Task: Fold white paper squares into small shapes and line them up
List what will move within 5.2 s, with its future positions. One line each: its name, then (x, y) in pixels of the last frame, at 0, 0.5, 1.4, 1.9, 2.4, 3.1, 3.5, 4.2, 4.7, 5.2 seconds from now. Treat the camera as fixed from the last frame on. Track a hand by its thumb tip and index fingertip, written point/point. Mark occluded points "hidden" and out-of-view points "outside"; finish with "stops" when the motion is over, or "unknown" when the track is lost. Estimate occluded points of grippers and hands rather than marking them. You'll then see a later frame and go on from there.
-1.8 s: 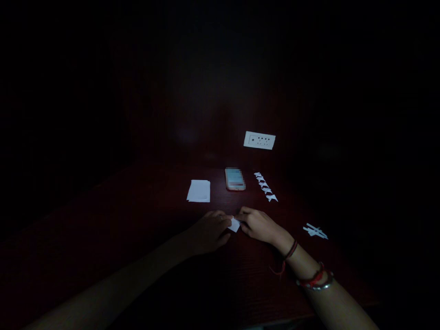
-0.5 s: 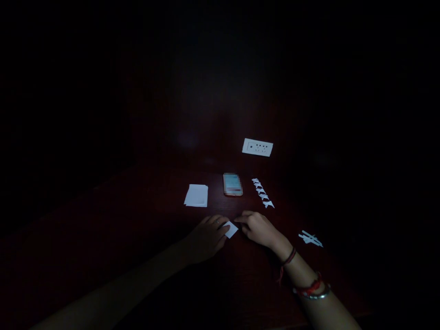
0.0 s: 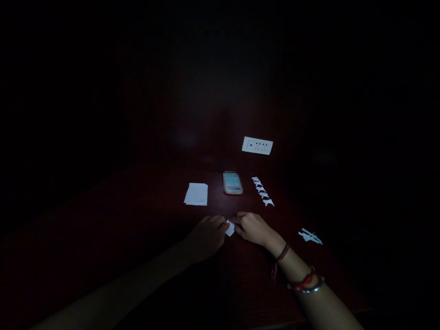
left hand: (223, 235)/(232, 228) (222, 235)/(230, 228) (221, 223)/(221, 222) (223, 225)/(230, 223) (226, 232)/(227, 229) (221, 231)/(221, 225) (222, 233)/(222, 224) (219, 243)/(223, 234) (220, 240)/(229, 233) (215, 235)/(222, 232)
right hand: (236, 226)/(230, 223) (244, 229)/(235, 230) (231, 224)/(226, 218) (229, 225)/(228, 223) (240, 220)/(235, 218) (236, 229)/(235, 227) (235, 218)/(236, 221) (234, 236)/(226, 225) stops

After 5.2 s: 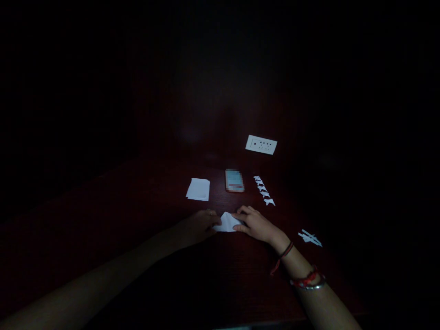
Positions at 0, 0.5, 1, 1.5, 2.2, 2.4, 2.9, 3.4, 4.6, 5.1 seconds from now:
left hand: (216, 230)/(223, 227) (215, 224)/(221, 221) (216, 218)/(222, 216) (214, 216)/(214, 211) (217, 217)/(219, 215) (211, 213)/(215, 205) (214, 218)/(218, 212) (215, 214)/(219, 202) (221, 224)/(222, 202) (221, 224)/(221, 203)
right hand: (235, 229)/(231, 217) (235, 228)/(232, 216) (235, 226)/(226, 218) (235, 229)/(227, 220) (230, 233)/(222, 212) (230, 233)/(222, 212) (229, 238)/(226, 219) (231, 231)/(225, 216) (231, 222)/(228, 207) (234, 213)/(232, 203)

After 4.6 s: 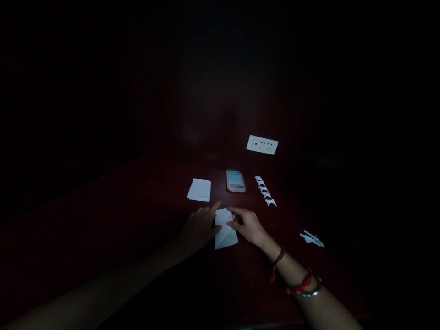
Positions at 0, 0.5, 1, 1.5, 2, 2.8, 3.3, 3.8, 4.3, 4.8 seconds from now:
left hand: (219, 225)/(221, 203) (220, 225)/(220, 204) (219, 225)/(224, 203) (218, 224)/(225, 207) (218, 224)/(224, 216) (219, 222)/(229, 199) (219, 221)/(226, 201) (218, 223)/(222, 223) stops
right hand: (230, 224)/(227, 209) (233, 215)/(231, 204) (235, 215)/(234, 208) (235, 215)/(232, 211) (234, 217)/(232, 206) (235, 211)/(233, 206) (234, 217)/(227, 208) (233, 220)/(226, 218) (231, 223)/(226, 220) (228, 217)/(225, 219)

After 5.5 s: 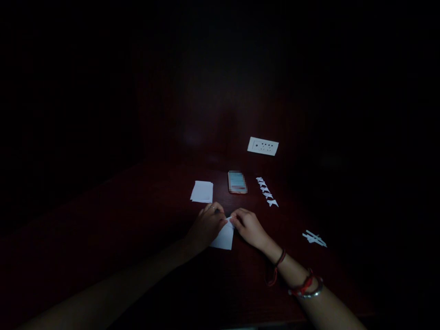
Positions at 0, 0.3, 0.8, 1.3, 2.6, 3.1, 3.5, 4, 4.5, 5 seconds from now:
white folded paper square: (223, 235) (223, 235) (223, 233) (224, 235) (223, 230) (224, 232) (227, 224) stops
left hand: (225, 220)/(225, 223) (225, 223)/(225, 224) (225, 220)/(225, 221) (227, 221)/(226, 223) (216, 222)/(216, 220) (212, 228)/(223, 225) (215, 228)/(223, 229) (219, 229)/(226, 214) (219, 230)/(223, 224) (222, 228)/(229, 208)
right hand: (232, 218)/(231, 223) (233, 218)/(230, 221) (233, 219)/(231, 219) (234, 219)/(230, 221) (235, 227)/(225, 224) (233, 228)/(230, 221) (239, 225)/(238, 208) (236, 222)/(237, 212) (236, 217)/(237, 215) (234, 222)/(235, 209)

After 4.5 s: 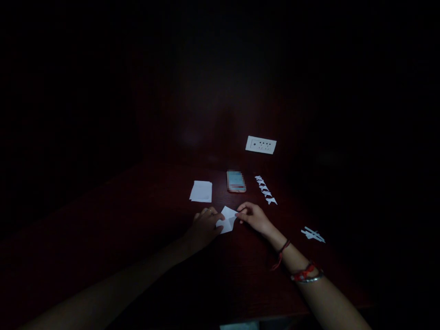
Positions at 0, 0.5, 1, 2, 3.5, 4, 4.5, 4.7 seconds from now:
left hand: (221, 226)/(225, 221) (223, 225)/(229, 206) (223, 225)/(229, 205) (221, 221)/(228, 218) (228, 217)/(230, 216) (229, 215)/(233, 218) (227, 218)/(228, 215) (230, 219)/(231, 215)
right hand: (237, 214)/(238, 212) (235, 218)/(235, 207) (235, 220)/(232, 213) (234, 222)/(229, 222) (234, 215)/(230, 216) (232, 215)/(229, 217) (235, 214)/(232, 218) (236, 212)/(234, 217)

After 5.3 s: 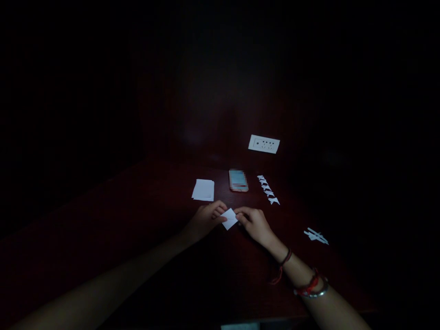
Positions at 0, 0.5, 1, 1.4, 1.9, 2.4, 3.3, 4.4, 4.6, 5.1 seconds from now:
white folded paper square: (229, 218) (227, 217) (230, 216) (230, 218) (231, 220) (229, 219) (228, 222) (223, 224) stops
left hand: (226, 219)/(227, 213) (225, 217)/(223, 216) (227, 214)/(227, 214) (228, 216)/(229, 210) (228, 216)/(227, 217) (229, 214)/(227, 220) (225, 221)/(225, 217) (209, 240)/(226, 231) (208, 244)/(227, 233) (208, 239)/(227, 235)
right hand: (239, 216)/(231, 215) (235, 217)/(237, 217) (239, 215)/(238, 217) (235, 214)/(232, 212) (235, 213)/(231, 214) (234, 214)/(232, 217) (232, 222)/(230, 219) (231, 239)/(227, 238) (233, 241)/(226, 239) (234, 235)/(226, 233)

